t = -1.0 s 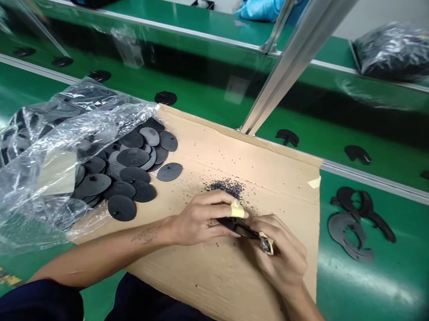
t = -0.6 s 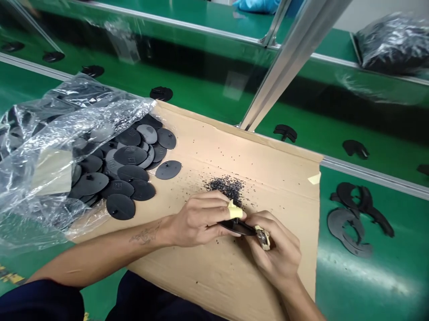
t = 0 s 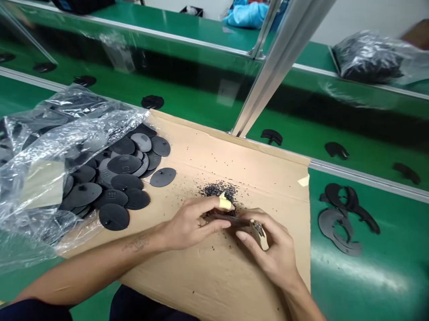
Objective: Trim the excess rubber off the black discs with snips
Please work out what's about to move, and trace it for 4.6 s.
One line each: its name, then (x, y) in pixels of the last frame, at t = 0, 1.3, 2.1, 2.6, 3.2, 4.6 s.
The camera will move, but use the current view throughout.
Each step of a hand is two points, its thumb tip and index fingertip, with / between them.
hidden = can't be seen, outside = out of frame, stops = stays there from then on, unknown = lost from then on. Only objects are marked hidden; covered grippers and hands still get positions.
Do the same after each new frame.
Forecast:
yellow-handled snips: (260, 234) (252, 219) (265, 228) (250, 228) (251, 226) (248, 225)
black disc with fitted curved piece: (227, 218) (227, 216) (235, 225) (237, 229) (235, 222) (196, 109)
left hand: (230, 222)/(237, 209) (229, 219)/(239, 211) (216, 212)/(237, 212) (224, 220)/(239, 218) (226, 218)/(236, 212) (275, 146)/(275, 138)
right hand: (240, 227)/(241, 223) (253, 216)/(247, 208) (256, 220)/(251, 212) (253, 220)/(246, 213) (256, 219)/(244, 214) (257, 223)/(247, 218)

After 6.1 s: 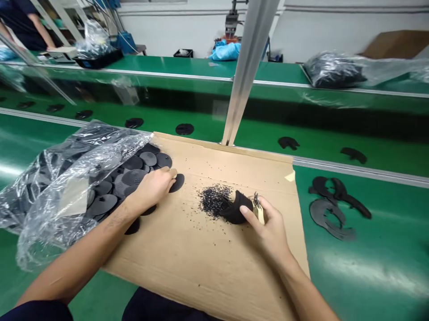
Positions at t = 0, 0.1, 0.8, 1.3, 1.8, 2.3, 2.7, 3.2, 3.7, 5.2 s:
yellow-handled snips: (258, 209) (261, 209) (255, 210) (250, 214) (247, 221) (244, 227) (243, 226) (241, 225) (246, 223) (238, 220)
black notched curved piece: (238, 209) (241, 209) (236, 212) (229, 205) (222, 207) (220, 210) (219, 210) (218, 209) (215, 209) (220, 206)
black oval disc: (176, 183) (179, 182) (223, 199) (218, 201) (216, 204) (213, 207) (213, 208) (212, 207) (210, 207) (216, 204)
left hand: (172, 177)/(172, 181) (173, 177)/(172, 182) (216, 208)/(227, 201) (220, 208)/(226, 193) (222, 217)/(229, 197) (225, 218)/(231, 208) (222, 217)/(229, 207) (221, 216)/(227, 208) (222, 216)/(225, 213) (223, 219)/(230, 210)
right hand: (241, 203)/(245, 206) (243, 203)/(245, 206) (238, 207)/(238, 205) (233, 210)/(236, 210) (232, 217)/(232, 212) (236, 222)/(231, 217) (234, 222)/(228, 218) (232, 220)/(227, 216) (232, 218)/(229, 215) (237, 215)/(231, 209)

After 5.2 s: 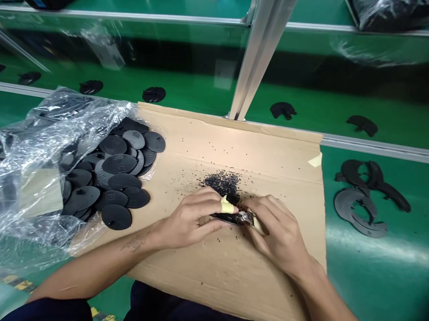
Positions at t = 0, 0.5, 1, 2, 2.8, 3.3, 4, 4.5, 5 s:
yellow-handled snips: (250, 219) (249, 220) (251, 214) (262, 212) (249, 214) (250, 216) (245, 217) (246, 212) (268, 231)
black oval disc: (225, 217) (225, 218) (218, 218) (218, 209) (222, 215) (224, 219) (223, 216) (221, 212) (228, 219)
left hand: (232, 223)/(241, 211) (230, 223)/(238, 211) (230, 224)/(237, 212) (219, 204)/(228, 206) (221, 208)/(221, 212) (220, 210)/(221, 216) (224, 213)/(222, 215) (226, 215)/(232, 207) (234, 221)/(240, 211)
right hand: (248, 213)/(241, 205) (249, 213)/(241, 207) (258, 206)/(247, 204) (250, 207)/(252, 188) (247, 212)/(239, 195) (246, 213)/(241, 196) (249, 211)/(241, 204) (248, 209)/(243, 197) (258, 222)/(255, 220)

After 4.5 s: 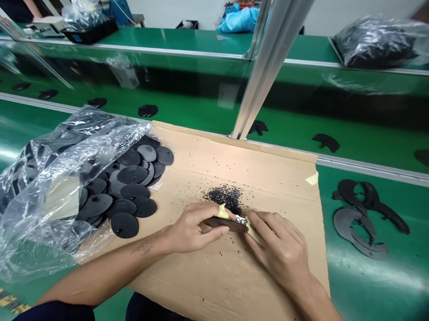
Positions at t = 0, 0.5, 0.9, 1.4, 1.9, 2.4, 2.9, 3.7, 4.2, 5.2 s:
yellow-handled snips: (246, 224) (266, 242) (265, 248) (249, 233) (255, 230) (261, 226) (294, 220) (295, 227) (279, 229) (265, 227)
black notched curved piece: (229, 225) (236, 234) (239, 223) (216, 112) (190, 117) stops
black oval disc: (223, 223) (231, 231) (232, 219) (214, 111) (189, 117) stops
black notched curved piece: (258, 128) (258, 128) (258, 128) (258, 128) (259, 124) (260, 151) (261, 203) (269, 228) (256, 227) (237, 218)
black oval disc: (147, 152) (147, 152) (147, 152) hidden hidden hidden hidden (193, 166) (236, 215) (224, 212)
left hand: (227, 226)/(233, 218) (235, 231)/(240, 223) (235, 213)/(238, 212) (215, 110)/(211, 108) (246, 120)/(247, 120) (230, 104)/(227, 105) (252, 185)/(252, 182) (188, 158)/(197, 157) (227, 217)/(228, 208) (227, 210)/(228, 196)
right hand: (248, 221)/(244, 210) (257, 233)/(255, 231) (268, 239)/(261, 232) (253, 229)/(248, 223) (261, 227)/(250, 216) (269, 222)/(257, 213) (273, 216)/(267, 194) (272, 222)/(272, 221) (260, 225)/(256, 217) (240, 221)/(250, 227)

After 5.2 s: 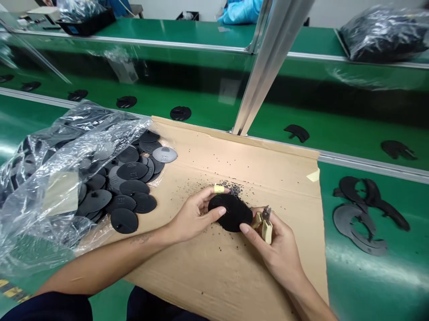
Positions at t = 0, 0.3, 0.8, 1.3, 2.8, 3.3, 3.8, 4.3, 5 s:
yellow-handled snips: (265, 225) (262, 224) (267, 223) (263, 227) (253, 242) (251, 239) (255, 241) (253, 247) (254, 249)
black notched curved piece: (237, 216) (235, 214) (236, 218) (236, 223) (234, 229) (231, 231) (230, 228) (229, 235) (223, 252)
black oval disc: (225, 210) (223, 208) (224, 214) (227, 218) (224, 226) (222, 229) (220, 227) (222, 234) (208, 243)
left hand: (227, 208)/(229, 194) (227, 207)/(226, 202) (226, 211)/(232, 191) (230, 219)/(240, 201) (230, 230)/(238, 216) (230, 231)/(236, 220) (230, 233)/(237, 217) (225, 229)/(235, 227) (232, 242)/(231, 242)
right hand: (241, 218)/(251, 225) (239, 220)/(246, 222) (244, 218)/(244, 211) (244, 220)/(239, 212) (240, 231)/(236, 228) (240, 231)/(233, 228) (238, 232)/(235, 227) (240, 235)/(235, 236) (236, 241)/(237, 244)

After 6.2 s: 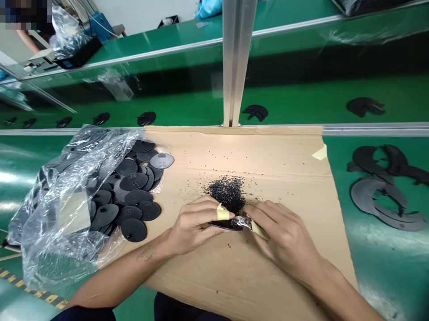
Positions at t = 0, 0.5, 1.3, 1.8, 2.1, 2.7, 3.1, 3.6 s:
yellow-handled snips: (249, 224) (251, 227) (261, 222) (265, 227) (275, 227) (253, 223) (253, 221) (265, 212)
black notched curved piece: (229, 226) (232, 229) (223, 204) (233, 212) (229, 218) (236, 230) (234, 222) (229, 215)
black oval disc: (223, 224) (225, 227) (215, 204) (221, 209) (220, 213) (228, 226) (227, 220) (221, 214)
left hand: (232, 231)/(238, 215) (232, 231)/(237, 219) (219, 204)/(219, 195) (220, 211)/(221, 207) (214, 207)/(229, 201) (226, 223)/(236, 214) (229, 222)/(236, 213) (229, 217)/(234, 205)
right hand: (253, 218)/(243, 212) (256, 217)/(246, 219) (241, 222)/(249, 194) (250, 217)/(244, 213) (256, 218)/(244, 211) (256, 211)/(240, 201) (258, 212)/(244, 206) (261, 206)/(246, 195)

